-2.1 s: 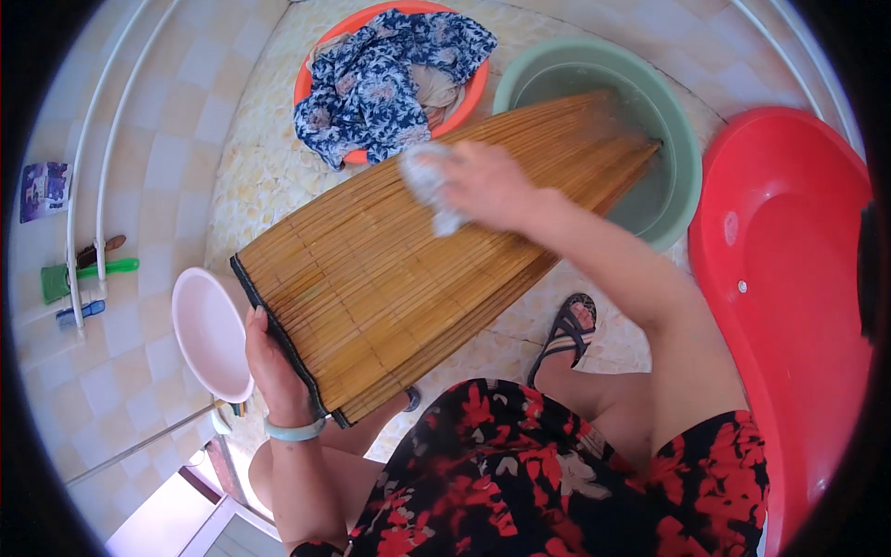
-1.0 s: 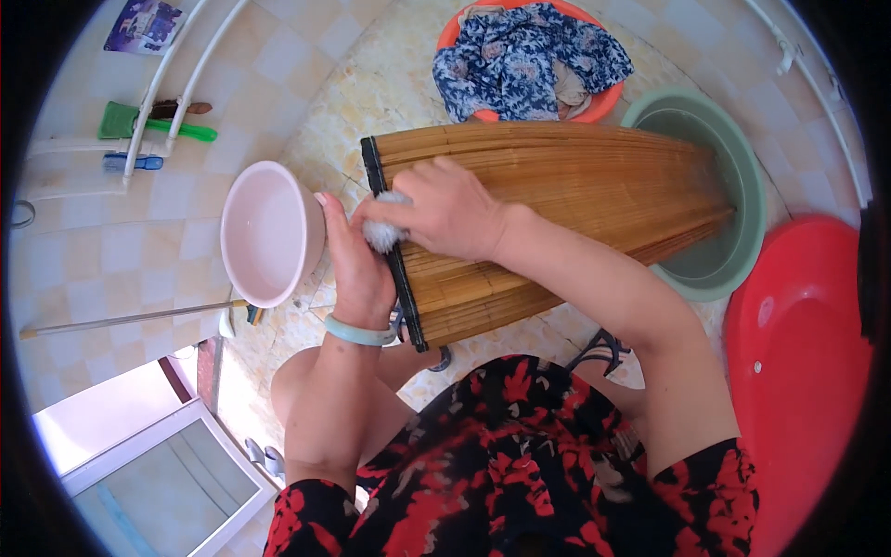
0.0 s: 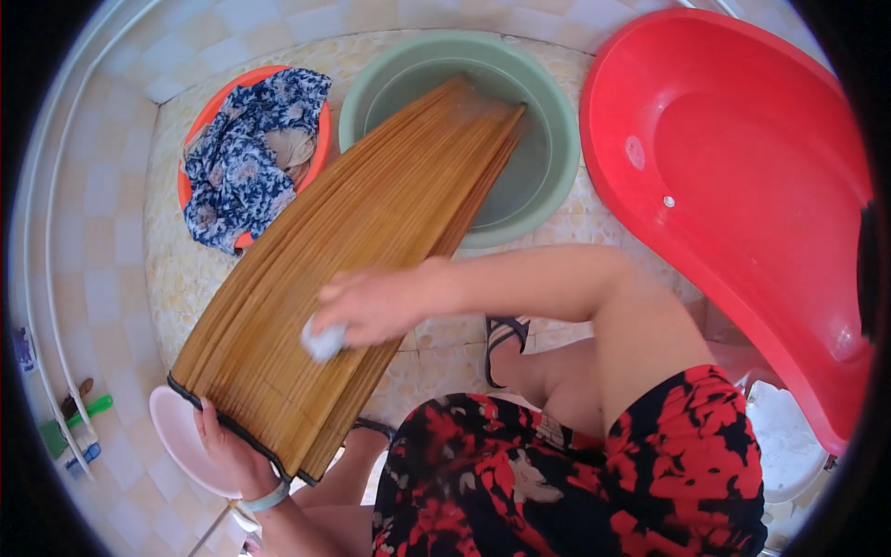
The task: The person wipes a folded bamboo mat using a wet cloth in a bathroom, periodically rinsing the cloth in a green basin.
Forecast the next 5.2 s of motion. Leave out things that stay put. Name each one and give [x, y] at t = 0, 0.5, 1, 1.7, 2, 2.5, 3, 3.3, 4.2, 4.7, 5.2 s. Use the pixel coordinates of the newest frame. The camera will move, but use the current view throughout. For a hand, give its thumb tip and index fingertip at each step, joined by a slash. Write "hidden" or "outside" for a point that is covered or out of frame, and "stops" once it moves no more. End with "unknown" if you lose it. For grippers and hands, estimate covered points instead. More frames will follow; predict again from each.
folded bamboo mat: [359, 255] [370, 256] [364, 250] [352, 255] [359, 259] [362, 262] [363, 268] [365, 270] [337, 294] [353, 273] [329, 311]
small white cloth: [323, 338] [504, 122] [451, 143] [457, 101] [463, 100] [328, 192] [407, 134] [445, 103] [300, 251] [213, 382] [432, 153]
left hand: [203, 402]/[207, 383] [197, 413]/[199, 396] [194, 411]/[194, 391] [188, 402]/[195, 397] [191, 410]/[198, 397] [194, 409]/[203, 391] [195, 417]/[203, 401] [191, 416]/[204, 402] [194, 404]/[202, 384] [179, 420]/[202, 380] [180, 415]/[197, 378]
right hand: [350, 337]/[323, 337] [505, 129]/[512, 127] [452, 163]/[441, 143] [463, 110]/[473, 94] [464, 102]/[476, 96] [335, 207]/[322, 181] [404, 158]/[401, 128] [441, 107]/[453, 92] [309, 281]/[271, 255] [246, 413]/[210, 401] [428, 175]/[418, 159]

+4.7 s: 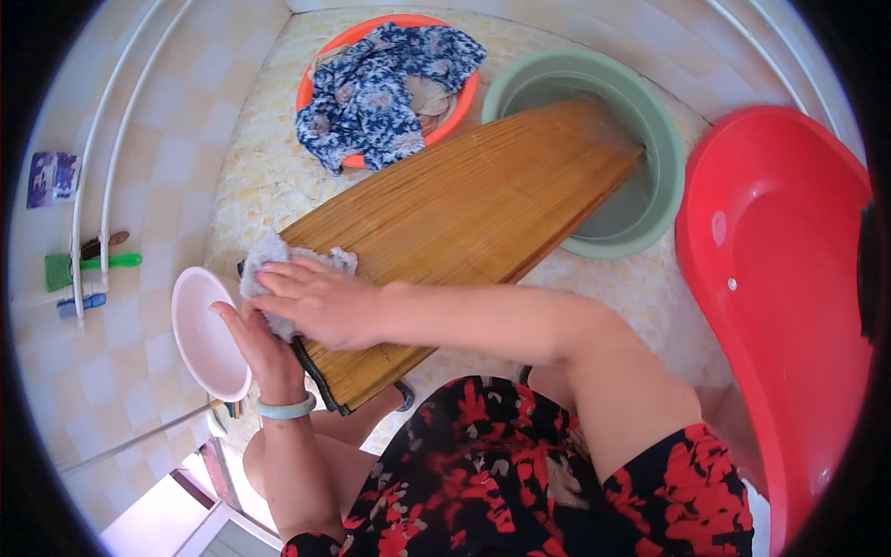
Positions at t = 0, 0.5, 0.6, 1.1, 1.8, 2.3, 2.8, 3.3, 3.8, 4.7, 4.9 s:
folded bamboo mat: [459, 230] [425, 254] [432, 253] [467, 231] [464, 234] [465, 235] [474, 234] [463, 242] [456, 240] [469, 234] [443, 248]
small white cloth: [278, 276] [557, 155] [568, 147] [441, 242] [580, 180] [599, 142] [532, 157] [598, 124] [499, 165] [584, 117] [584, 128]
left hand: [221, 299]/[261, 272] [223, 296]/[257, 268] [224, 291]/[253, 266] [251, 288]/[269, 274] [294, 380]/[283, 339] [289, 339]/[279, 306] [286, 320]/[277, 305] [278, 323]/[267, 313] [266, 317]/[253, 300] [272, 304]/[265, 293] [267, 318]/[257, 298]
right hand: [298, 319]/[266, 293] [548, 174]/[542, 156] [557, 158]/[561, 143] [456, 261]/[443, 245] [585, 137]/[572, 142] [596, 119]/[592, 125] [539, 165]/[534, 145] [600, 121]/[610, 114] [500, 145]/[503, 137] [586, 110]/[592, 106] [598, 112]/[607, 107]

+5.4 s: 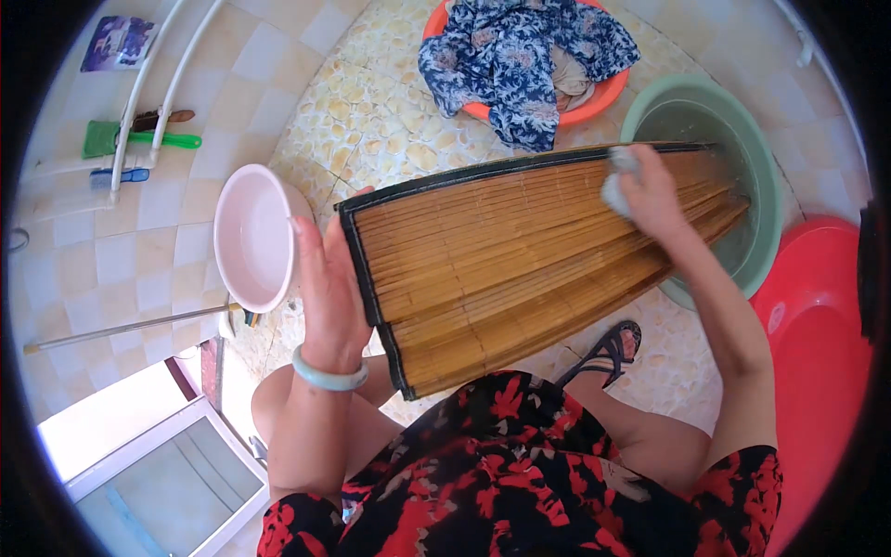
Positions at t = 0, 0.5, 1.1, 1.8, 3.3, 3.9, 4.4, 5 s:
folded bamboo mat: [543, 253] [566, 249] [571, 263] [566, 252] [577, 228] [569, 224] [568, 228] [551, 241]
small white cloth: [618, 184] [351, 231] [427, 227] [642, 189] [658, 179] [712, 175] [705, 180] [712, 172]
left hand: [296, 216]/[373, 192] [294, 205]/[378, 183] [319, 189]/[396, 174] [312, 201]/[377, 187] [336, 227]/[351, 218] [327, 226]/[340, 220] [342, 234]/[352, 221] [359, 227]/[375, 212]
right hand: [626, 173]/[629, 150] [363, 234]/[352, 200] [436, 230]/[424, 201] [646, 201]/[645, 181] [656, 184]/[668, 159] [721, 167]/[727, 160] [717, 160]/[717, 154] [701, 174]/[708, 165]

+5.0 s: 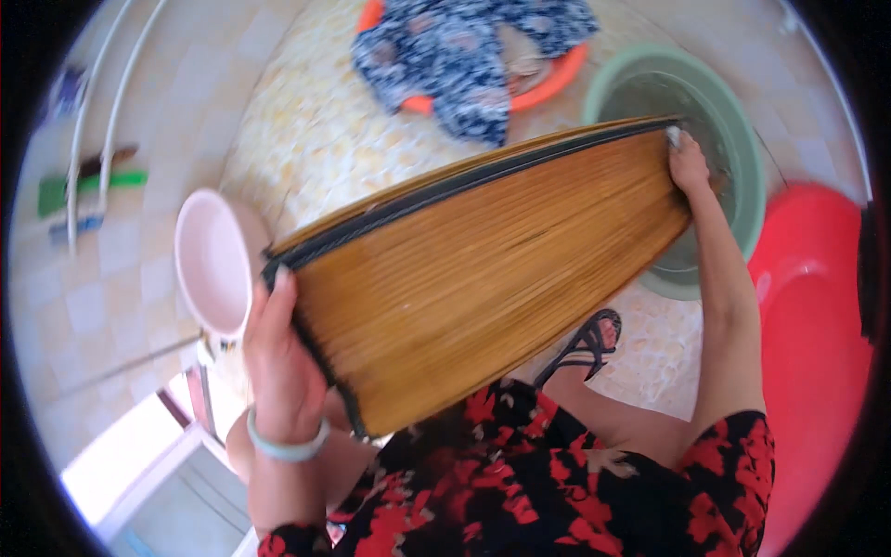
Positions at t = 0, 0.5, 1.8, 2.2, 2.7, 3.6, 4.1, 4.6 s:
folded bamboo mat: [487, 258] [506, 263] [516, 277] [505, 281] [517, 246] [523, 219] [464, 157] [476, 165]
small white cloth: [674, 136] [377, 251] [710, 202] [683, 232] [660, 238] [695, 253] [649, 211] [685, 184]
left hand: [272, 284]/[288, 261] [231, 259]/[299, 232] [377, 475]/[441, 472] [396, 471]/[440, 454] [330, 333]/[337, 310] [293, 284]/[294, 257] [162, 283]/[157, 238] [215, 249]/[217, 216]
right hand: [662, 140]/[668, 129] [387, 276]/[371, 249] [726, 187]/[713, 176] [689, 187]/[678, 190] [670, 206]/[665, 204] [712, 206]/[695, 211] [646, 232]/[661, 209] [684, 198]/[682, 184]

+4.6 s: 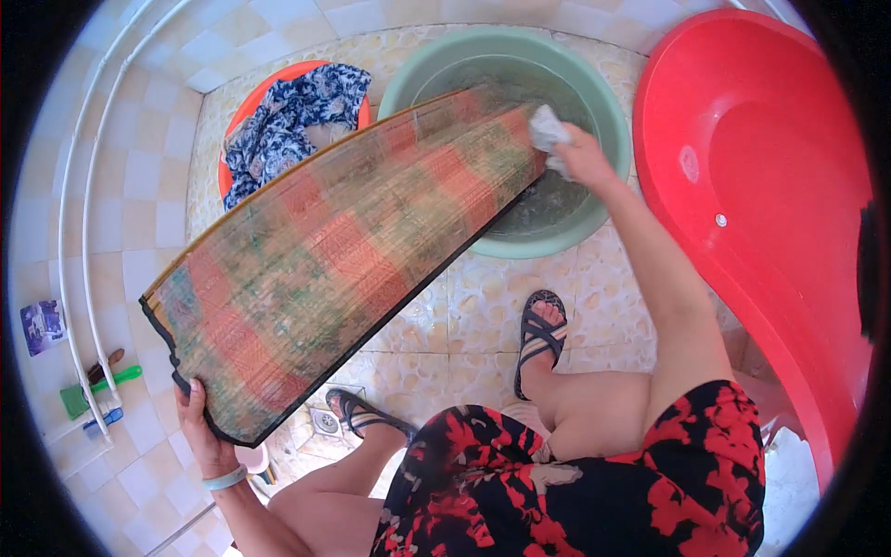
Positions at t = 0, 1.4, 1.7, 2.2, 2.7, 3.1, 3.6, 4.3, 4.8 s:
folded bamboo mat: [345, 244] [371, 247] [354, 250] [362, 245] [351, 256] [327, 276] [318, 281] [304, 282] [305, 287]
small white cloth: [550, 138] [562, 113] [489, 157] [356, 287] [577, 126] [567, 147] [371, 220] [387, 212] [272, 361]
left hand: [193, 380]/[190, 359] [199, 381]/[202, 364] [202, 370]/[208, 354] [206, 369]/[214, 352] [204, 375]/[211, 360] [212, 366]/[224, 350] [221, 357]/[240, 342] [226, 339]/[242, 325] [226, 338]/[243, 326]
right hand: [554, 152]/[549, 140] [555, 131]/[559, 128] [504, 177]/[503, 159] [384, 302]/[364, 281] [569, 138]/[577, 137] [564, 145]/[558, 138] [380, 226]/[381, 207] [391, 226]/[388, 205] [305, 371]/[280, 363]

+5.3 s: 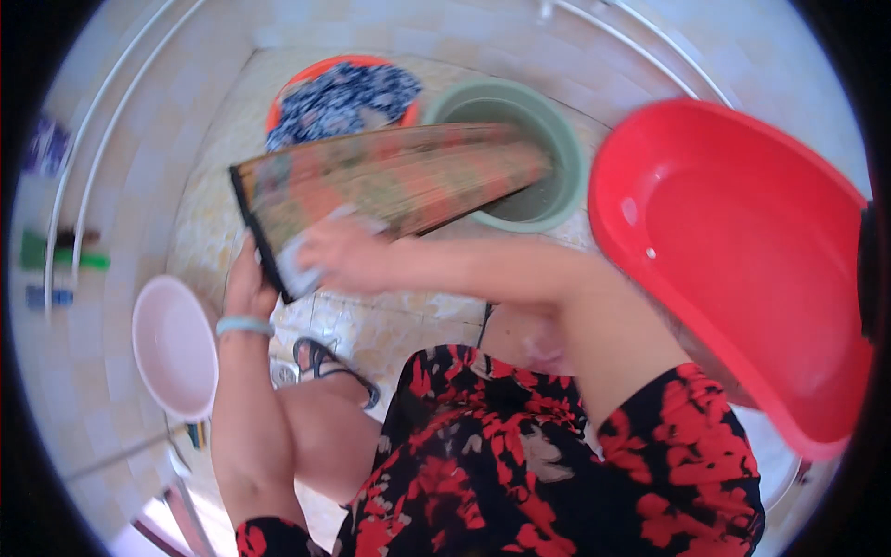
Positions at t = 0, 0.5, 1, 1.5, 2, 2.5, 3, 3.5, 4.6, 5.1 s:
folded bamboo mat: [393, 188] [400, 193] [405, 200] [402, 191] [400, 197] [396, 184] [408, 198] [405, 185] [408, 169] [415, 175]
small white cloth: [306, 259] [396, 230] [526, 190] [544, 192] [493, 158] [307, 199] [356, 187] [467, 158] [470, 164] [461, 200]
left hand: [261, 223]/[287, 216] [248, 232]/[273, 230] [251, 230]/[265, 232] [252, 236]/[259, 236] [289, 252]/[281, 242] [295, 249]/[283, 236] [292, 259]/[284, 246] [231, 236]/[269, 227] [234, 226]/[262, 219] [261, 238]/[264, 228]
right hand: [335, 271]/[324, 261] [412, 258]/[397, 256] [528, 204]/[522, 196] [549, 190]/[547, 184] [480, 159]/[477, 150] [286, 219]/[272, 203] [359, 196]/[364, 197] [478, 168]/[471, 152] [478, 163]/[481, 153] [470, 211]/[468, 195]

